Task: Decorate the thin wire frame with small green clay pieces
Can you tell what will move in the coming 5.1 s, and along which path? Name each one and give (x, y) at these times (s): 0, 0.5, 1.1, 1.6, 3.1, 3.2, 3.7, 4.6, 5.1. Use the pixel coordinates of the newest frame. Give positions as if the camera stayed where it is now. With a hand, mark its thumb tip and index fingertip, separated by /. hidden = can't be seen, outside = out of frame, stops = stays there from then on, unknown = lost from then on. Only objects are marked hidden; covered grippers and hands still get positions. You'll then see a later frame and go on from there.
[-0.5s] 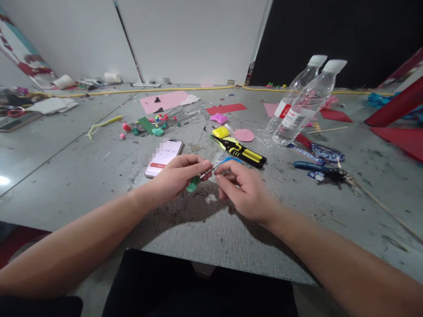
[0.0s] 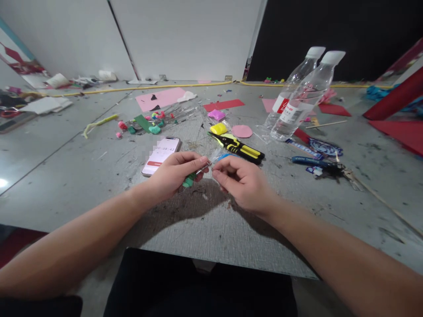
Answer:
thin wire frame with green clay pieces: (193, 178) (192, 179) (189, 178) (189, 189) (197, 193) (198, 192) (200, 194) (196, 193) (195, 190)
left hand: (210, 159)/(204, 172) (212, 161)/(203, 170) (208, 165)/(200, 174) (210, 183)/(205, 185) (217, 182)/(214, 186) (216, 180)/(214, 185) (216, 180)/(214, 187) (214, 179)/(211, 185) (210, 179)/(208, 182)
right hand: (212, 173)/(213, 175) (215, 173)/(217, 177) (212, 174)/(214, 179) (215, 176)/(217, 182) (224, 171)/(215, 166) (225, 166)/(222, 154) (215, 170)/(217, 174) (215, 180)/(207, 177) (216, 178)/(208, 184)

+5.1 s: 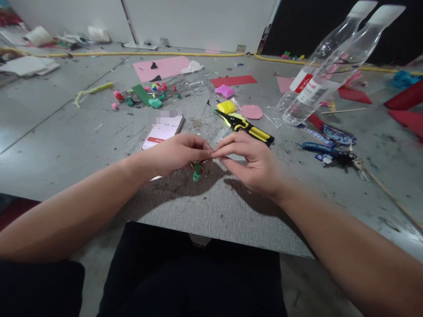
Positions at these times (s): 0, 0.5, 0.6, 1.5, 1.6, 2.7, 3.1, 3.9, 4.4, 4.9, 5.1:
thin wire frame with green clay pieces: (198, 168) (196, 167) (196, 167) (194, 164) (194, 164) (193, 171) (193, 172) (190, 170) stops
left hand: (214, 158)/(211, 162) (211, 156)/(210, 163) (212, 157)/(210, 165) (211, 156)/(210, 160) (211, 155)/(211, 160) (214, 163)/(210, 169) (213, 166)/(210, 171) (211, 163)/(206, 169) (213, 169)/(207, 172) (214, 163)/(208, 169) (213, 163)/(210, 168)
right hand: (221, 156)/(212, 163) (210, 167)/(214, 159) (211, 167)/(214, 161) (216, 150)/(222, 154) (217, 146)/(219, 155) (218, 159)/(213, 149) (217, 161)/(214, 167) (213, 169)/(218, 172) (217, 168)/(224, 173) (213, 157)/(219, 165) (220, 161)/(219, 169)

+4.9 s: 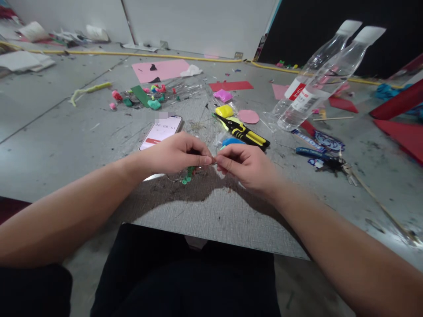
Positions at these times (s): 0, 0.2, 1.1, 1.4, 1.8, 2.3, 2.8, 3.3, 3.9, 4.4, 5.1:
thin wire frame with green clay pieces: (190, 172) (188, 173) (187, 174) (187, 166) (193, 170) (189, 171) (189, 175) (196, 156) (188, 176) (194, 158) (194, 160)
right hand: (212, 159)/(217, 168) (219, 163)/(218, 172) (213, 173)/(215, 178) (208, 157)/(222, 171) (209, 156)/(216, 164) (218, 146)/(218, 163) (208, 175)/(217, 181) (211, 150)/(221, 169) (217, 172)/(216, 178) (208, 162)/(217, 171) (214, 146)/(221, 166)

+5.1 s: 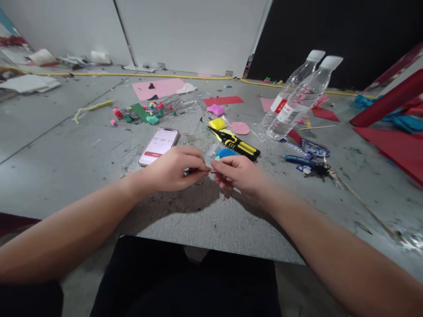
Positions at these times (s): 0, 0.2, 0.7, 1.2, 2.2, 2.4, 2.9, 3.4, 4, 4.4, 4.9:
right hand: (207, 158)/(216, 176) (206, 165)/(216, 174) (207, 167)/(211, 169) (207, 168)/(214, 178) (203, 168)/(220, 179) (205, 159)/(213, 178) (212, 167)/(212, 176) (205, 159)/(214, 178) (209, 181)/(216, 189) (210, 182)/(212, 184) (206, 175)/(214, 178)

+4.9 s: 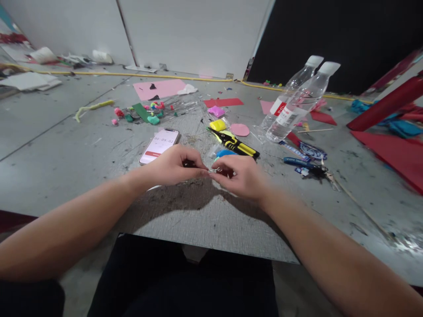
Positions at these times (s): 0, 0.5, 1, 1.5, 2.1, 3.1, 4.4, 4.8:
thin wire frame with green clay pieces: (194, 168) (190, 170) (193, 169) (193, 166) (191, 176) (191, 179) (191, 171) (183, 183)
left hand: (206, 173)/(201, 177) (205, 170)/(209, 177) (204, 173)/(206, 177) (207, 169)/(205, 173) (206, 172)/(204, 175) (204, 171)/(202, 174) (204, 180)/(203, 184) (202, 182)/(201, 185)
right hand: (206, 175)/(214, 178) (208, 162)/(214, 177) (210, 168)/(213, 176) (207, 171)/(207, 173) (209, 171)/(210, 169) (212, 171)/(212, 178) (207, 177)/(213, 182) (209, 179)/(211, 185)

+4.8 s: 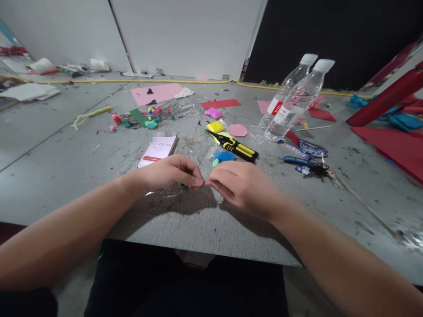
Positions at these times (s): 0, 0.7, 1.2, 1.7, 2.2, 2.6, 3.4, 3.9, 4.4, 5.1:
thin wire frame with green clay pieces: (182, 188) (183, 188) (191, 170) (185, 183) (187, 185) (185, 184) (191, 183) (189, 176) (184, 185) (182, 187)
left hand: (200, 185)/(200, 189) (205, 188)/(200, 190) (204, 176)/(199, 177) (203, 180)/(199, 181) (205, 180)/(205, 181) (205, 181)/(201, 182) (205, 181)/(200, 182) (204, 171)/(203, 169) (204, 182)/(200, 183) (203, 182)/(202, 183)
right hand: (207, 183)/(210, 188) (215, 185)/(210, 194) (207, 174)/(212, 179) (204, 179)/(208, 180) (209, 175)/(211, 177) (215, 174)/(207, 179) (209, 175)/(210, 180) (209, 171)/(208, 174) (211, 179)/(208, 182) (211, 180)/(211, 181)

